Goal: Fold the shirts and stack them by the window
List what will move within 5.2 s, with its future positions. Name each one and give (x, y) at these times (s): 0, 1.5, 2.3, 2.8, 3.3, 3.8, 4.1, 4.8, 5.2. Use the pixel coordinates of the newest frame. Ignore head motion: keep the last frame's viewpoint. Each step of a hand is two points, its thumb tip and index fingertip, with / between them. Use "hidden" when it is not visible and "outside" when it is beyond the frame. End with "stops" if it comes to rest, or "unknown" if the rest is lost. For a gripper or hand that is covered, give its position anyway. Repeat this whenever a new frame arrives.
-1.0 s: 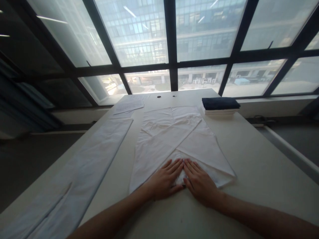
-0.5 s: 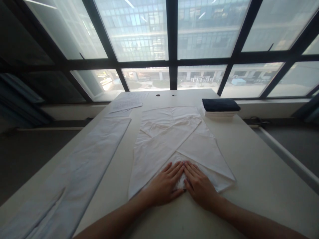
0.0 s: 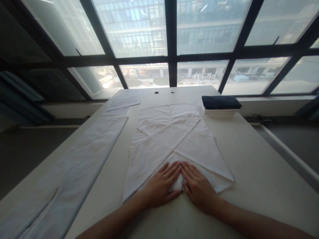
left hand: (180, 193)/(184, 168) (180, 192)/(185, 169) (181, 191)/(184, 167) (180, 192)/(184, 168) (178, 193)/(183, 168) (180, 191)/(184, 167) (180, 191)/(184, 167) (181, 192)/(184, 167) (182, 202)/(185, 174)
right hand: (186, 183)/(179, 168) (186, 183)/(179, 167) (181, 184)/(179, 165) (186, 186)/(180, 167) (187, 187)/(179, 168) (183, 183)/(179, 166) (185, 179)/(179, 165) (187, 180)/(180, 165) (184, 194)/(182, 173)

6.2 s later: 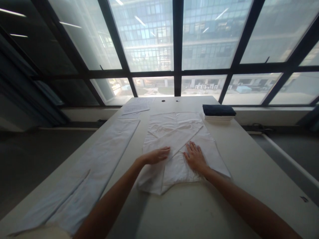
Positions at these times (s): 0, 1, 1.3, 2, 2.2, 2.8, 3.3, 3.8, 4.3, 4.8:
white long-sleeved shirt: (180, 143) (185, 150) (186, 150) (186, 151) (187, 150) (187, 151) stops
left hand: (168, 158)/(171, 150) (184, 176)/(182, 163) (183, 177)/(190, 165) (209, 177)/(204, 162) (199, 168)/(200, 157) (159, 162)/(161, 152) (154, 189)/(159, 173) (134, 195)/(146, 189) (142, 190)/(147, 179) (139, 190)/(145, 186)
right hand: (185, 153)/(187, 144) (203, 151)/(198, 143) (199, 174)/(203, 160) (218, 166)/(213, 154) (221, 162)/(216, 152) (216, 173)/(213, 161) (231, 170)/(223, 161) (247, 186)/(237, 175) (247, 179)/(238, 174) (249, 178)/(242, 176)

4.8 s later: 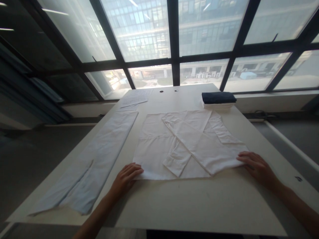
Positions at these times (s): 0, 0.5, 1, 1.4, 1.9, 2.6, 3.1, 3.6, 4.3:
white long-sleeved shirt: (187, 140) (187, 140) (186, 134) (186, 134) (185, 133) (184, 133) (184, 133) (184, 135) (184, 150)
left hand: (139, 176)/(144, 173) (136, 160)/(136, 160) (143, 141)/(140, 148) (143, 142)/(142, 146) (141, 141)/(140, 144) (186, 148)/(186, 138) (162, 147)/(160, 138) (146, 151)/(144, 143) (142, 154)/(139, 144)
right hand: (245, 162)/(238, 160) (244, 145)/(243, 144) (227, 130)/(228, 129) (225, 132)/(225, 131) (225, 130)/(226, 130) (186, 143)/(184, 133) (212, 135)/(213, 126) (214, 136)/(214, 128) (222, 137)/(220, 130)

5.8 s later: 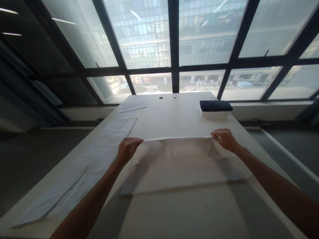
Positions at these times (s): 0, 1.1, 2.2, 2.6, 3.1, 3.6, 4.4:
white long-sleeved shirt: (180, 163) (181, 163) (186, 163) (185, 162) (185, 162) (187, 162) (184, 163)
left hand: (141, 142)/(143, 141) (146, 164)/(150, 162) (167, 161)/(168, 149) (169, 159)/(173, 157) (173, 157)/(176, 155) (169, 154)/(168, 145) (150, 160)/(152, 151)
right hand: (213, 136)/(211, 137) (218, 148)/(212, 147) (193, 144)/(189, 139) (203, 153)/(198, 153) (200, 147)/(196, 148) (194, 147)/(194, 138) (239, 137)/(235, 133)

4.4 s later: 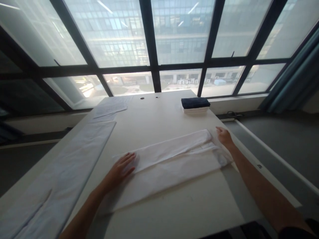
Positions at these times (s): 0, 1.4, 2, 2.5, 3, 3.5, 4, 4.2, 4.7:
white long-sleeved shirt: (169, 163) (166, 164) (166, 164) (166, 164) (166, 164) (165, 163) (166, 162) (165, 163) (154, 169)
left hand: (133, 167)/(135, 156) (143, 161)/(145, 152) (167, 152)/(168, 143) (126, 161)/(125, 153) (179, 157)/(180, 147) (186, 165)/(189, 154) (185, 163)/(190, 155) (186, 163)/(190, 155) (184, 155)/(185, 148)
right hand: (216, 129)/(214, 126) (184, 140)/(181, 135) (197, 132)/(200, 127) (198, 133)/(200, 128) (188, 139)/(184, 134) (201, 138)/(199, 133) (210, 141)/(210, 144) (210, 140)/(206, 141) (198, 141)/(195, 137)

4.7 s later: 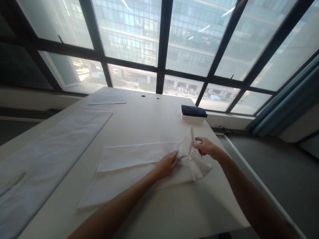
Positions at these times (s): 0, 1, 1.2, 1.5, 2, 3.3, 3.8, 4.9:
white long-sleeved shirt: (152, 165) (147, 167) stops
left hand: (178, 159)/(180, 152) (173, 146)/(172, 146) (172, 145)/(171, 145) (171, 144)/(170, 144) (169, 145)/(167, 144) (173, 150)/(174, 143) (171, 150)/(173, 143) (163, 155)/(162, 144)
right hand: (193, 147)/(191, 143) (180, 177)/(175, 164) (175, 186)/(172, 169) (184, 143)/(180, 139) (178, 139)/(176, 138) (175, 149)/(175, 142) (172, 153)/(175, 143) (170, 155)/(169, 147)

